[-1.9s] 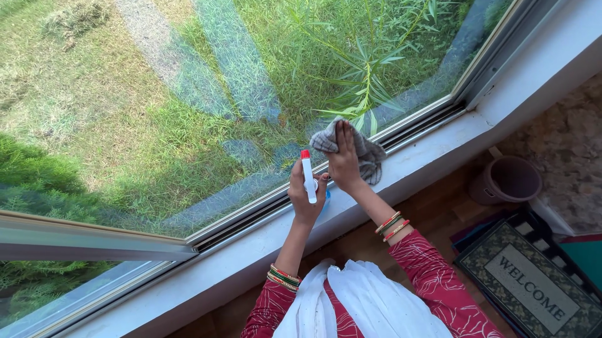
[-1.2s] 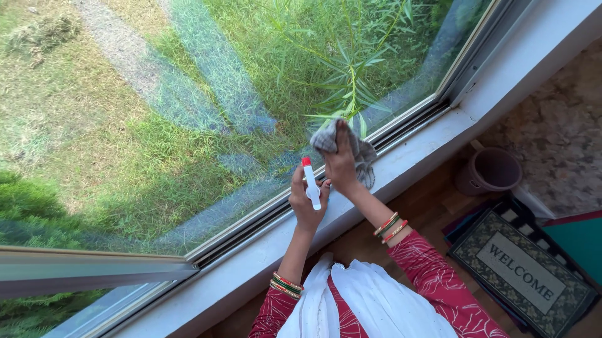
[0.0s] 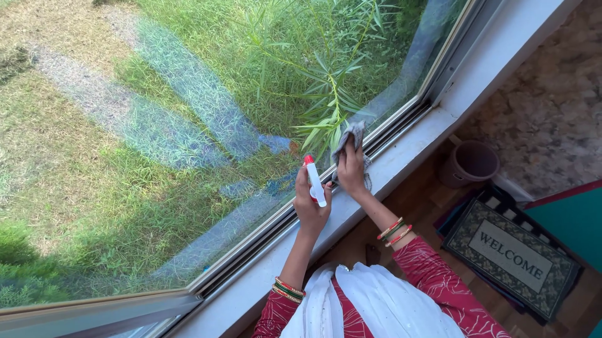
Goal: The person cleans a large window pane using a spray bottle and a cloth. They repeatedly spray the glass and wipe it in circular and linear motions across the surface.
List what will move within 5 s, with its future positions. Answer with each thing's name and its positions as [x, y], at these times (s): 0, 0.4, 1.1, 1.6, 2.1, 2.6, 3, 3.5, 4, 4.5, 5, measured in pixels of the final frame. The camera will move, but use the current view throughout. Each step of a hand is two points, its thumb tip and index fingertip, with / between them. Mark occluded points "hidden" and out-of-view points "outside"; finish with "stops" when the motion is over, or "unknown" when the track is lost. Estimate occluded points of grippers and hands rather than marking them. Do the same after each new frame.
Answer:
spray bottle with red nozzle: [317, 191] [334, 179] [355, 159] [365, 159] [363, 153] [364, 154] [369, 152] [380, 140] [385, 134] [396, 124] [404, 113]
grey checked cloth: [350, 146] [349, 132] [380, 95] [380, 101] [367, 110] [378, 112] [396, 81] [389, 92] [413, 82] [433, 44] [416, 63]
left hand: [326, 184]/[302, 166] [343, 173]/[320, 155] [365, 154]/[343, 134] [375, 153]/[354, 134] [373, 145]/[352, 128] [374, 147]/[353, 129] [380, 144]/[359, 128] [389, 136]/[372, 116] [395, 129]/[378, 108] [406, 119]/[389, 100] [414, 108]/[398, 89]
right hand: [342, 150]/[349, 130] [340, 143]/[336, 130] [376, 114]/[370, 98] [376, 117]/[371, 100] [367, 123]/[358, 111] [373, 122]/[367, 111] [391, 95]/[389, 76] [388, 105]/[382, 91] [408, 91]/[409, 73] [427, 58]/[427, 38] [413, 76]/[407, 64]

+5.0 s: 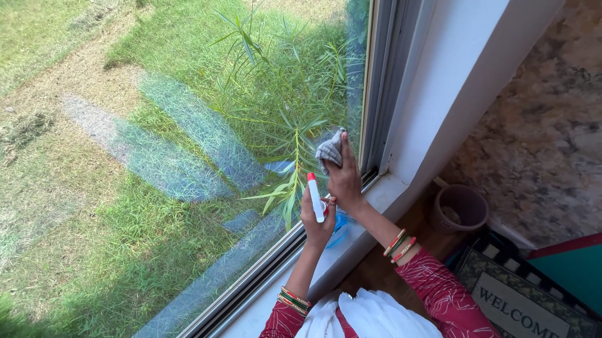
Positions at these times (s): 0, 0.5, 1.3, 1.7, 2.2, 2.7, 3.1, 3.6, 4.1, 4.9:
spray bottle with red nozzle: [320, 207] [327, 201] [332, 193] [333, 194] [329, 199] [330, 207] [324, 206] [321, 211] [324, 209] [307, 225]
grey checked cloth: [331, 151] [342, 142] [354, 144] [352, 136] [347, 158] [337, 140] [345, 159] [342, 148] [338, 167] [339, 182]
left hand: [332, 199]/[310, 183] [340, 194]/[317, 177] [347, 188]/[322, 168] [348, 189]/[322, 169] [346, 193]/[320, 175] [346, 200]/[320, 182] [342, 200]/[316, 181] [338, 203]/[313, 187] [340, 202]/[314, 185] [322, 216]/[295, 201]
right hand: [330, 164]/[322, 153] [342, 158]/[334, 147] [350, 158]/[347, 143] [351, 147]/[344, 132] [334, 168]/[329, 158] [336, 154]/[327, 142] [342, 170]/[335, 158] [339, 161]/[332, 150] [332, 178]/[326, 165] [324, 189]/[319, 177]

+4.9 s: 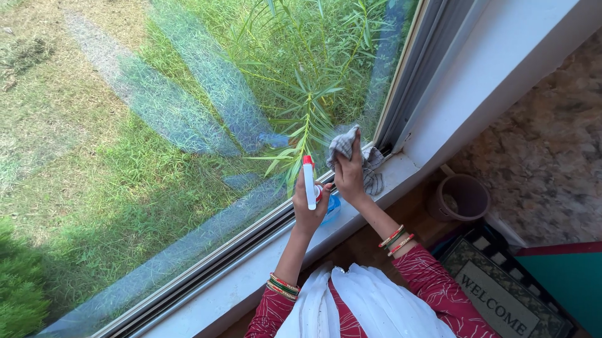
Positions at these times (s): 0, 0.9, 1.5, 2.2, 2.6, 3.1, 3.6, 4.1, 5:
spray bottle with red nozzle: [313, 192] [283, 216] [262, 229] [234, 250] [212, 265] [208, 273] [213, 273] [207, 275] [171, 296]
grey checked cloth: [352, 153] [327, 158] [306, 190] [280, 209] [247, 208] [248, 221] [243, 224] [234, 222] [200, 241]
left hand: [330, 185]/[305, 167] [300, 208]/[271, 190] [279, 221]/[249, 202] [252, 241]/[219, 224] [231, 257]/[198, 238] [229, 265]/[195, 245] [230, 265]/[197, 248] [222, 267]/[192, 250] [189, 287]/[157, 270]
right hand: [335, 158]/[332, 145] [314, 167]/[311, 148] [289, 192]/[285, 174] [259, 214]/[256, 201] [232, 220]/[225, 207] [239, 228]/[236, 207] [231, 233]/[221, 219] [220, 232]/[209, 221] [187, 253]/[174, 241]

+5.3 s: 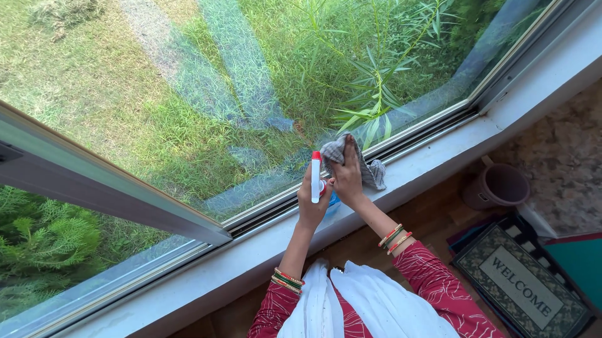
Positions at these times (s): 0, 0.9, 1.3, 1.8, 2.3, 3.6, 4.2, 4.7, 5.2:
spray bottle with red nozzle: [318, 186] [311, 183] [314, 177] [314, 178] [308, 191] [255, 224] [255, 229] [241, 235] [223, 243]
grey checked cloth: [346, 157] [339, 143] [337, 140] [339, 155] [333, 151] [295, 175] [282, 177] [272, 174] [266, 190]
left hand: [330, 181]/[313, 160] [326, 182]/[309, 157] [328, 176]/[313, 150] [328, 177]/[311, 152] [327, 190]/[305, 161] [268, 212]/[254, 195] [273, 222]/[249, 202] [254, 225]/[232, 209] [238, 232]/[214, 218]
right hand: [332, 165]/[327, 149] [334, 154]/[331, 139] [333, 151]/[328, 135] [330, 166]/[326, 147] [319, 164]/[315, 150] [278, 185]/[269, 171] [268, 188]/[259, 180] [254, 186]/[241, 172] [243, 196]/[239, 181]

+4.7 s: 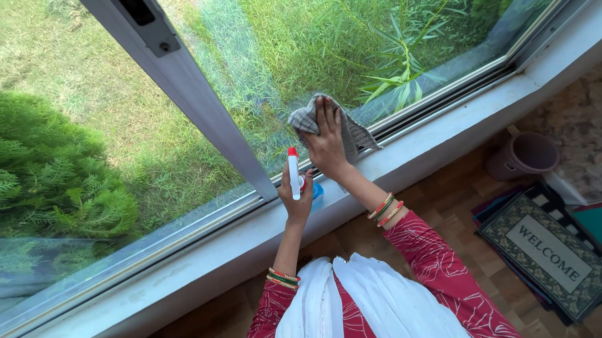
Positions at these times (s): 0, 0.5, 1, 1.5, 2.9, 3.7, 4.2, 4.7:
spray bottle with red nozzle: [298, 182] [282, 189] [277, 193] [276, 198] [317, 161] [348, 139] [354, 137] [371, 128]
grey checked cloth: [325, 123] [317, 141] [305, 152] [301, 153] [366, 101] [390, 82] [389, 101] [399, 74]
left hand: [309, 172]/[289, 158] [295, 179]/[273, 166] [292, 183]/[271, 171] [292, 189]/[270, 175] [332, 156]/[313, 137] [360, 136]/[344, 115] [364, 134]/[350, 113] [385, 126]/[370, 103]
right hand: [308, 136]/[297, 121] [295, 148]/[291, 134] [283, 163]/[277, 157] [272, 165]/[275, 144] [361, 106]/[357, 92] [381, 92]/[383, 70] [389, 111]/[383, 90] [397, 91]/[389, 75]

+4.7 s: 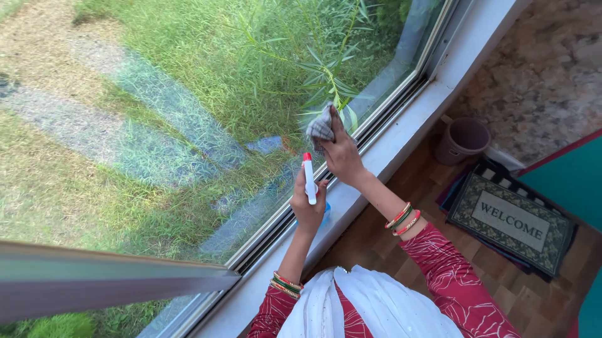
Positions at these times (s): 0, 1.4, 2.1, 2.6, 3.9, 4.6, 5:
spray bottle with red nozzle: [311, 188] [346, 153] [371, 128] [369, 127] [378, 124] [391, 113] [400, 103]
grey checked cloth: [322, 128] [367, 82] [387, 75] [387, 97] [385, 90] [393, 80] [420, 45]
left hand: [325, 181]/[302, 164] [360, 146]/[337, 129] [385, 123]/[364, 105] [381, 123]/[363, 104] [394, 119]/[371, 97] [404, 106]/[389, 86] [411, 95]/[396, 78]
right hand: [325, 144]/[312, 132] [365, 99]/[359, 86] [385, 88]/[382, 69] [387, 103]/[380, 91] [385, 104]/[379, 90] [394, 91]/[386, 80] [421, 53]/[415, 40]

